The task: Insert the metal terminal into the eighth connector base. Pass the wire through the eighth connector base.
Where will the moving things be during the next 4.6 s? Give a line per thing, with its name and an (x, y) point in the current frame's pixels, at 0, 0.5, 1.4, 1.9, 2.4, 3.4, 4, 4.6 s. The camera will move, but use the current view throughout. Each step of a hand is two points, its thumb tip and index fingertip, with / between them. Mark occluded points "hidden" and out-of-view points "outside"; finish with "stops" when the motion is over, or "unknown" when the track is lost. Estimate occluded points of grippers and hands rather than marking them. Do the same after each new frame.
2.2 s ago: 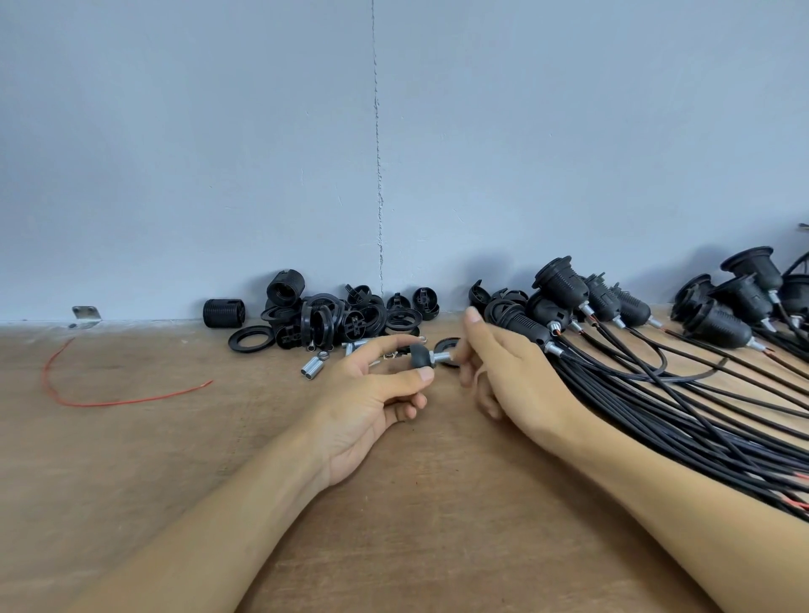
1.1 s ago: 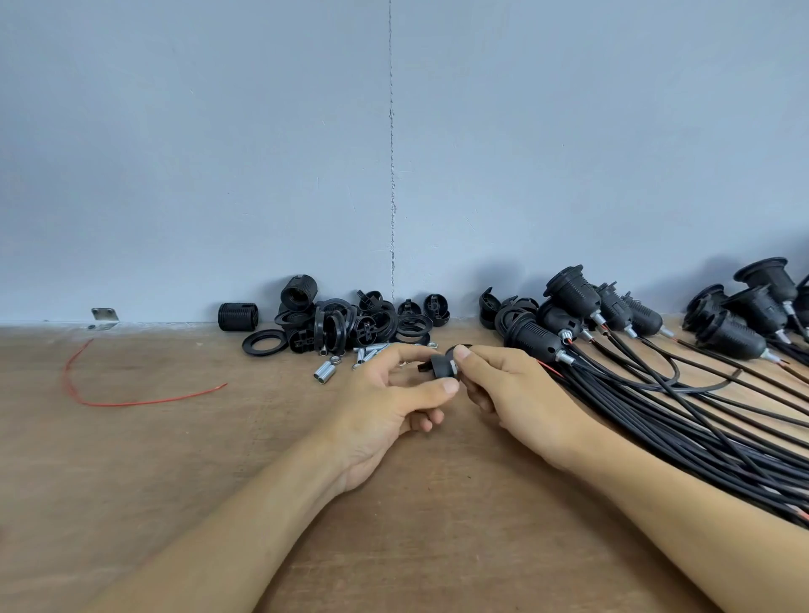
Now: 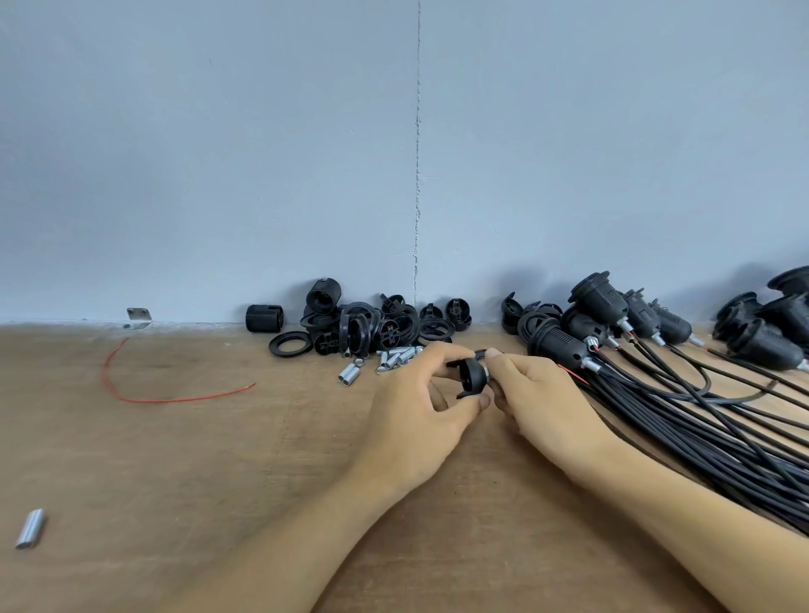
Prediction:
black socket base cap: (471, 375) (441, 394) (431, 388) (426, 385) (435, 371) hidden hidden (453, 368)
threaded metal terminal tube: (487, 373) (456, 391) hidden hidden hidden hidden hidden (447, 385)
black threaded socket body: (322, 294) (322, 294) (323, 291) (368, 264) (471, 375) (465, 398) (452, 389) (504, 420)
black two-core wire: hidden hidden hidden hidden hidden hidden (516, 375) (567, 445)
left hand: (486, 402)/(480, 351) (412, 374)/(427, 357) unknown
right hand: (489, 349)/(508, 400) (459, 397)/(456, 390) (308, 293)/(342, 285) (360, 268)/(370, 257) (477, 381)/(471, 356) (565, 396)/(570, 403) (503, 374)/(491, 369) (555, 328)/(550, 325)

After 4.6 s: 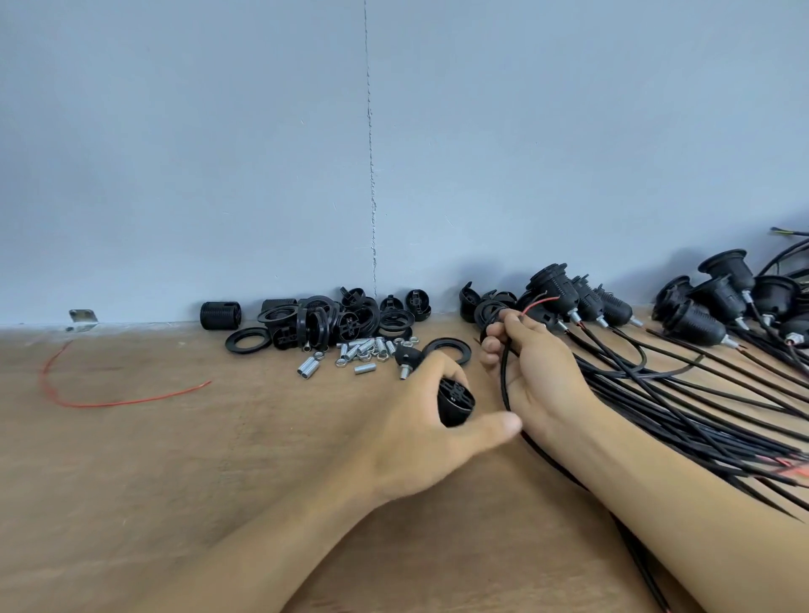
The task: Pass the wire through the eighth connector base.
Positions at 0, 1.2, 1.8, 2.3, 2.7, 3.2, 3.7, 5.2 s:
black threaded socket body: (454, 402) (356, 363) (363, 350) (404, 381) (413, 383) (412, 375) (430, 384) (443, 399)
black two-core wire: (516, 423) (402, 374) (406, 361) (467, 324) (480, 302) (502, 291) (523, 277) (523, 292)
left hand: (511, 435)/(470, 400) (387, 348)/(363, 338) (414, 345)/(392, 339) (432, 404)/(431, 368) (439, 407)/(440, 366) (445, 378)/(425, 354) (456, 397)/(443, 363) (414, 363)/(407, 343)
right hand: (504, 314)/(499, 311) (469, 354)/(493, 381) (403, 437)/(415, 442) (450, 335)/(450, 351) (458, 318)/(458, 334) (478, 299)/(477, 321) (481, 306)/(477, 317) (482, 305)/(474, 316)

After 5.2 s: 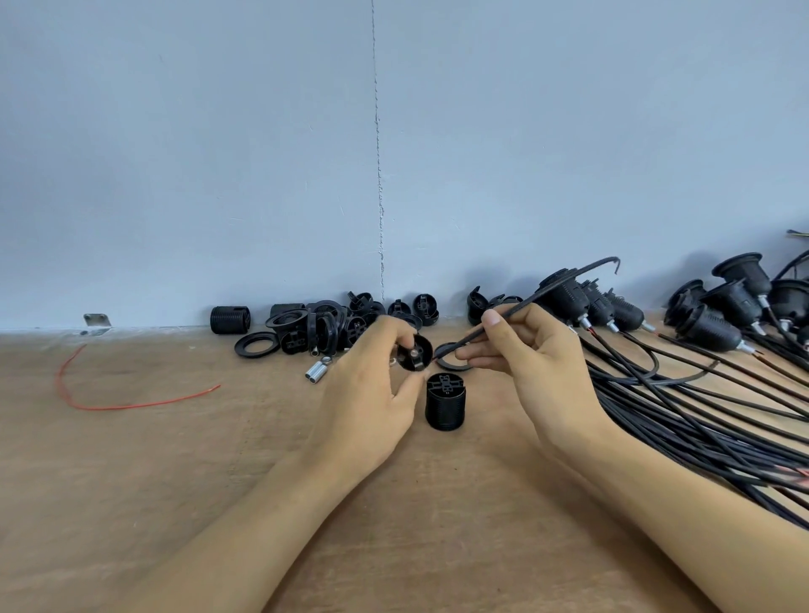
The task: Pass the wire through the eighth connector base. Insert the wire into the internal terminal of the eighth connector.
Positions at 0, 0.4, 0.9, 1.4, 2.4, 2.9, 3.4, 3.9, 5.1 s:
black socket base cap: (415, 353) (418, 361) (428, 356) (432, 358) (451, 362) (432, 346) (425, 343) (445, 338) (412, 327)
threaded metal terminal tube: hidden (397, 357) (411, 367) (415, 375) (432, 377) (415, 361) (407, 359) (428, 354) (435, 335)
black two-core wire: (532, 297) (530, 296) (540, 288) (578, 284) (568, 299) (518, 299) (488, 315) (468, 325) (625, 466)
left hand: (421, 369)/(415, 348) (439, 378)/(418, 335) (450, 377)/(425, 335) (458, 375)/(435, 337) (470, 379)/(449, 323) (453, 360)/(435, 313) (448, 356)/(427, 314) (472, 351)/(456, 320) (418, 331)/(403, 311)
right hand: (491, 310)/(483, 321) (482, 313)/(476, 323) (473, 317)/(473, 329) (463, 318)/(466, 344) (466, 309)/(456, 359) (479, 300)/(472, 345) (477, 299)/(463, 328) (482, 289)/(465, 321) (516, 322)/(515, 338)

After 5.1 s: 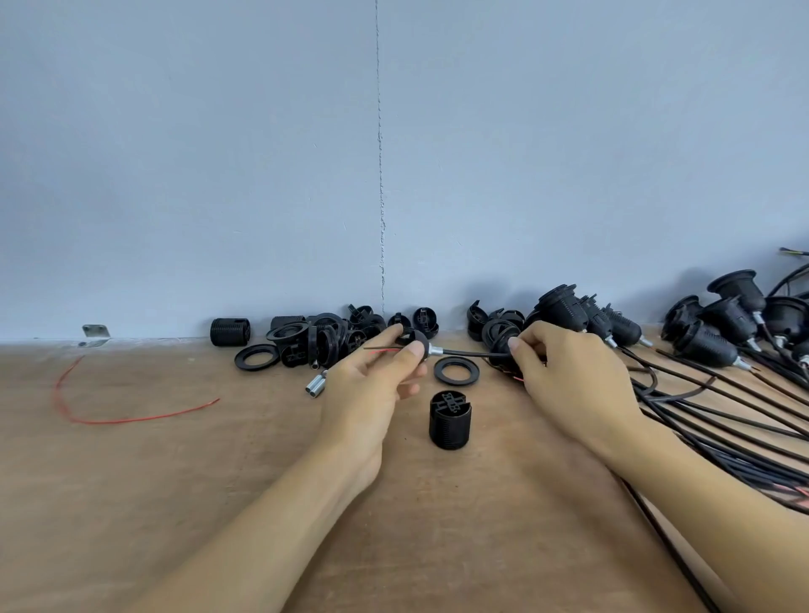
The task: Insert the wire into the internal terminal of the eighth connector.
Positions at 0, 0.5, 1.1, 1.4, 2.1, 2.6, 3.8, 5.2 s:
black socket base cap: (413, 343) (456, 364) (497, 377) (495, 389) (499, 392) (494, 398) (490, 401) (487, 410)
threaded metal terminal tube: (436, 350) (475, 371) hidden hidden hidden hidden hidden hidden
black threaded socket body: (450, 420) (450, 420) (450, 413) (407, 393) (414, 397) (425, 403) stops
black two-core wire: (626, 484) (580, 376) (603, 381) (607, 389) (615, 398) (613, 385) (612, 380) (597, 384)
left hand: (419, 347)/(404, 325) (456, 383)/(444, 351) (477, 424)/(462, 384) (429, 406)/(423, 378) (434, 414)/(433, 379) (435, 418)/(444, 384) (430, 415)/(440, 379) (456, 416)/(438, 391)
right hand: (516, 337)/(515, 353) (449, 372)/(441, 348) (467, 367)/(445, 362) (468, 386)/(461, 392) (464, 383)/(461, 386) (450, 399)/(452, 403) (447, 412)/(449, 412) (449, 405)/(449, 414)

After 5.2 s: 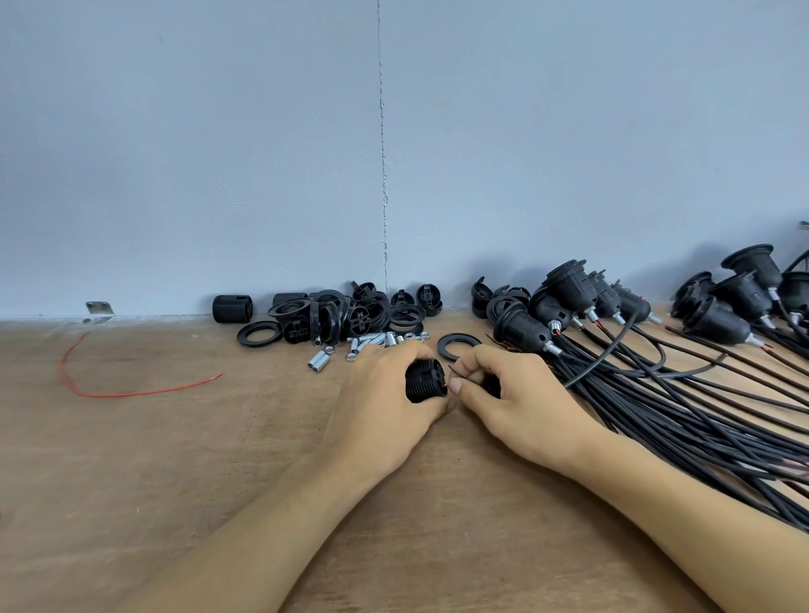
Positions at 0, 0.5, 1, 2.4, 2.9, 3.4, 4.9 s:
black socket base cap: (490, 384) (490, 389) (494, 386) (486, 405) (483, 408) (496, 383) (498, 381)
right hand: (452, 380)/(452, 389) (450, 383)/(450, 396) (454, 387)/(451, 394) (459, 363)/(456, 360) (466, 376)/(461, 373) (465, 375)/(459, 373) (459, 367)/(455, 373)

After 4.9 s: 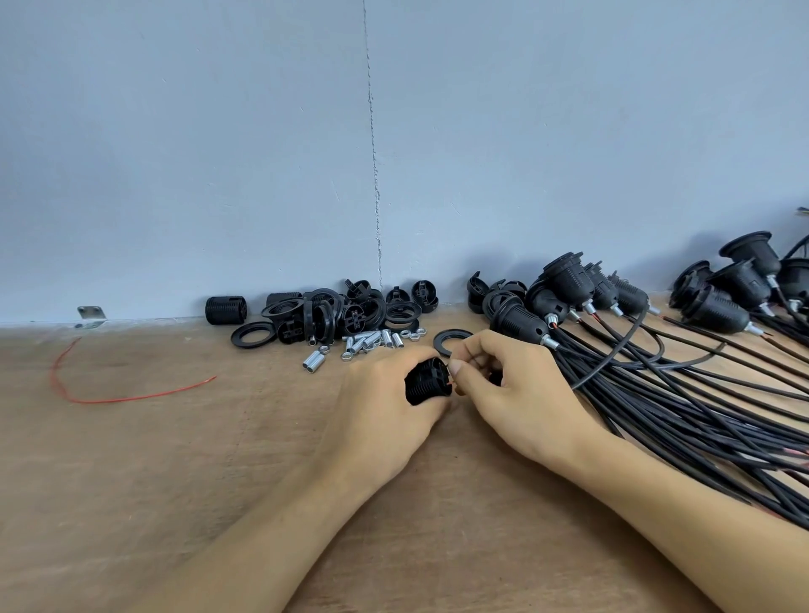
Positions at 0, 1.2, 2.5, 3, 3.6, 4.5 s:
black socket base cap: (494, 377) (488, 387) (486, 377) (458, 373) (465, 368) (461, 378)
black threaded socket body: (427, 380) (429, 385) (409, 367) (424, 364) (424, 357) (431, 363)
black two-core wire: (613, 353) (607, 356) (624, 446) (645, 475) (634, 457) (644, 471)
left hand: (443, 391)/(451, 367) (441, 398)/(445, 373) (445, 384)/(415, 352) (450, 376)/(446, 334) (447, 375)/(441, 342) (489, 395)/(455, 341)
right hand: (455, 364)/(450, 370) (453, 375)/(450, 386) (469, 394)/(471, 358) (459, 361)/(439, 364) (463, 346)/(480, 388) (453, 350)/(463, 393)

